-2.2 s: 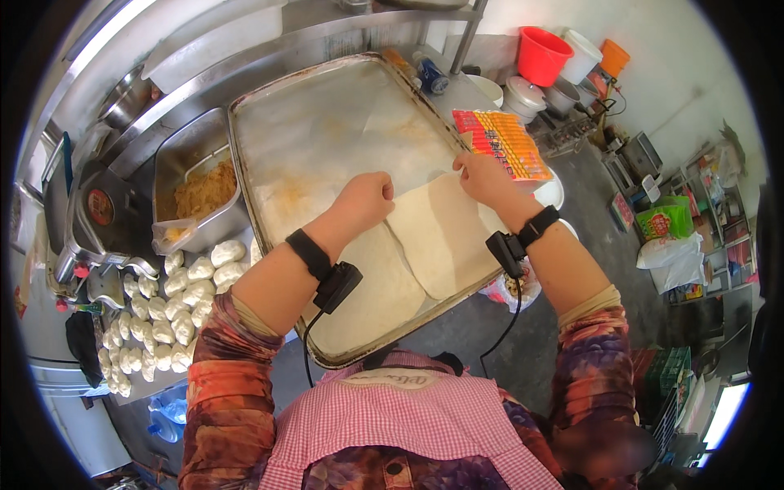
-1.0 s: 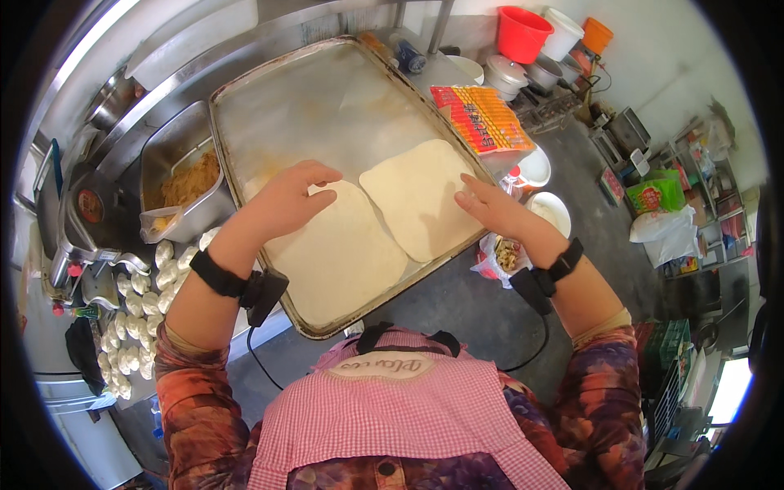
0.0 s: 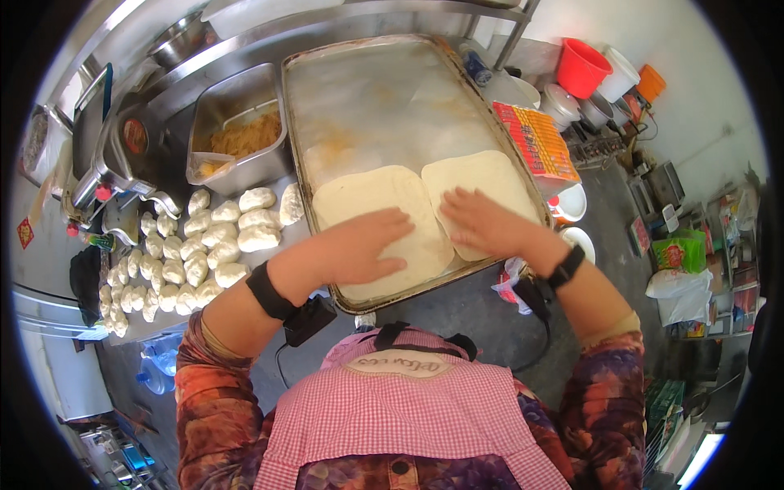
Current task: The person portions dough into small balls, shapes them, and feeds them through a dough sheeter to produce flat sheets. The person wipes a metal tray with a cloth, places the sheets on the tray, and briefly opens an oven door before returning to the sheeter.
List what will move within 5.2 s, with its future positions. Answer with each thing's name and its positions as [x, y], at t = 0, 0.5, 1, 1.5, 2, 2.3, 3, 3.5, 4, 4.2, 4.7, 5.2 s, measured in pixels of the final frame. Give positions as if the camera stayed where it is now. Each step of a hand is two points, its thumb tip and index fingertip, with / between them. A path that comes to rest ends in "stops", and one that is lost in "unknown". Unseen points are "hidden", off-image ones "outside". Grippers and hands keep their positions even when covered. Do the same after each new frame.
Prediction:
piece of dough: [292, 203] [292, 203] [292, 203] [298, 200] [290, 195] [264, 216] [211, 255] [241, 290] [218, 316] [192, 305] [122, 260] [100, 237]
left hand: [397, 264]/[408, 226] [366, 315]/[377, 294] [294, 268]/[301, 255] [297, 223]/[298, 199] [281, 198]/[289, 191] [251, 216]/[269, 209] [189, 252]/[205, 240] [208, 285]/[233, 269] [194, 319]/[205, 287] [183, 308]/[187, 282] [120, 266]/[120, 247] [96, 239]/[96, 228]
right hand: [451, 238]/[444, 204] [467, 287]/[459, 258] [461, 261]/[450, 243] [408, 250]/[404, 233] [364, 186]/[367, 188] [368, 182]/[374, 183] [512, 175]/[505, 175] [621, 263]/[624, 253] [235, 313]/[220, 269] [191, 306]/[178, 285] [121, 264]/[121, 241] [96, 234]/[100, 220]

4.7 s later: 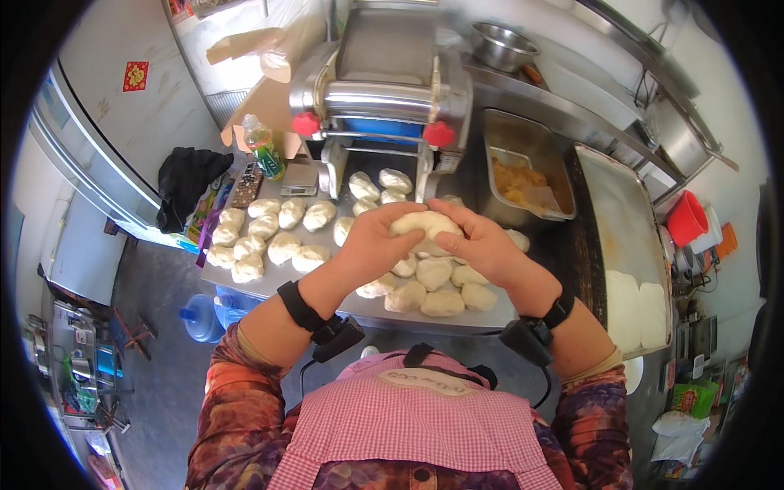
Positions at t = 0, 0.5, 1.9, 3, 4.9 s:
piece of dough: [425, 229] [386, 171] [403, 81] [372, 161] [616, 226]
left hand: [421, 234]/[425, 211] [381, 173]/[390, 161] [386, 105]/[393, 83] [358, 186]/[365, 169] [600, 244]/[603, 242]
right hand: [440, 237]/[430, 205] [397, 170]/[388, 153] [403, 128]/[385, 112] [399, 170]/[397, 161] [630, 257]/[624, 245]

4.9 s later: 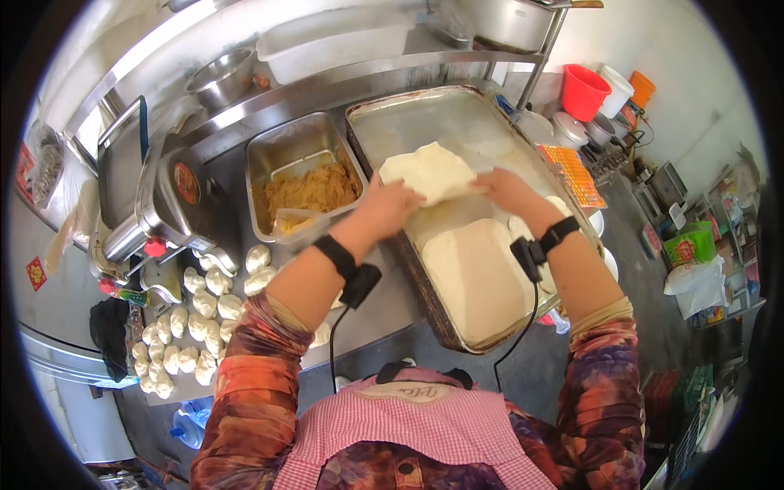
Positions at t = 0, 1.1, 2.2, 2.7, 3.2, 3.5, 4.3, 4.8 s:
piece of dough: [429, 173] [426, 194] stops
piece of dough: hidden [334, 275] [334, 275] [334, 275] [334, 275] [334, 275] [300, 296] [221, 306]
left hand: [414, 208]/[421, 202] [329, 289]/[343, 281] [310, 321]/[320, 315] [317, 321]/[327, 315] [324, 317]/[333, 311] [335, 306]/[337, 292] [290, 300]/[288, 285] [187, 312]/[203, 281]
right hand: [481, 191]/[467, 182] [437, 173]/[443, 163] [391, 172]/[383, 164] [438, 246]/[414, 223] [484, 235]/[475, 213] [490, 232]/[481, 209] [377, 309]/[364, 282] [222, 311]/[217, 290]

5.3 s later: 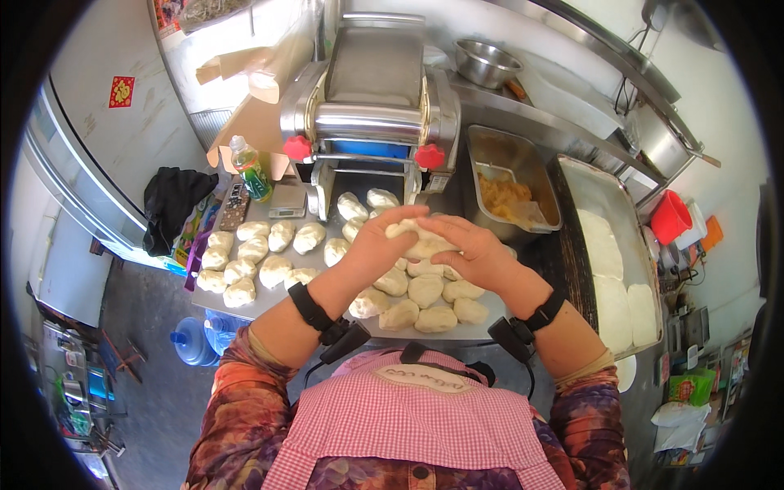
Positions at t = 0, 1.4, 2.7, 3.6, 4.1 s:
piece of dough: [420, 239] [397, 197] [371, 101] [363, 113] [361, 184]
left hand: [418, 236]/[425, 210] [382, 195]/[394, 181] [343, 128]/[344, 116] [345, 151]/[348, 149] [344, 202]/[346, 189]
right hand: [439, 257]/[425, 224] [402, 201]/[396, 183] [403, 107]/[395, 105] [393, 215]/[386, 203] [390, 191]/[385, 183]

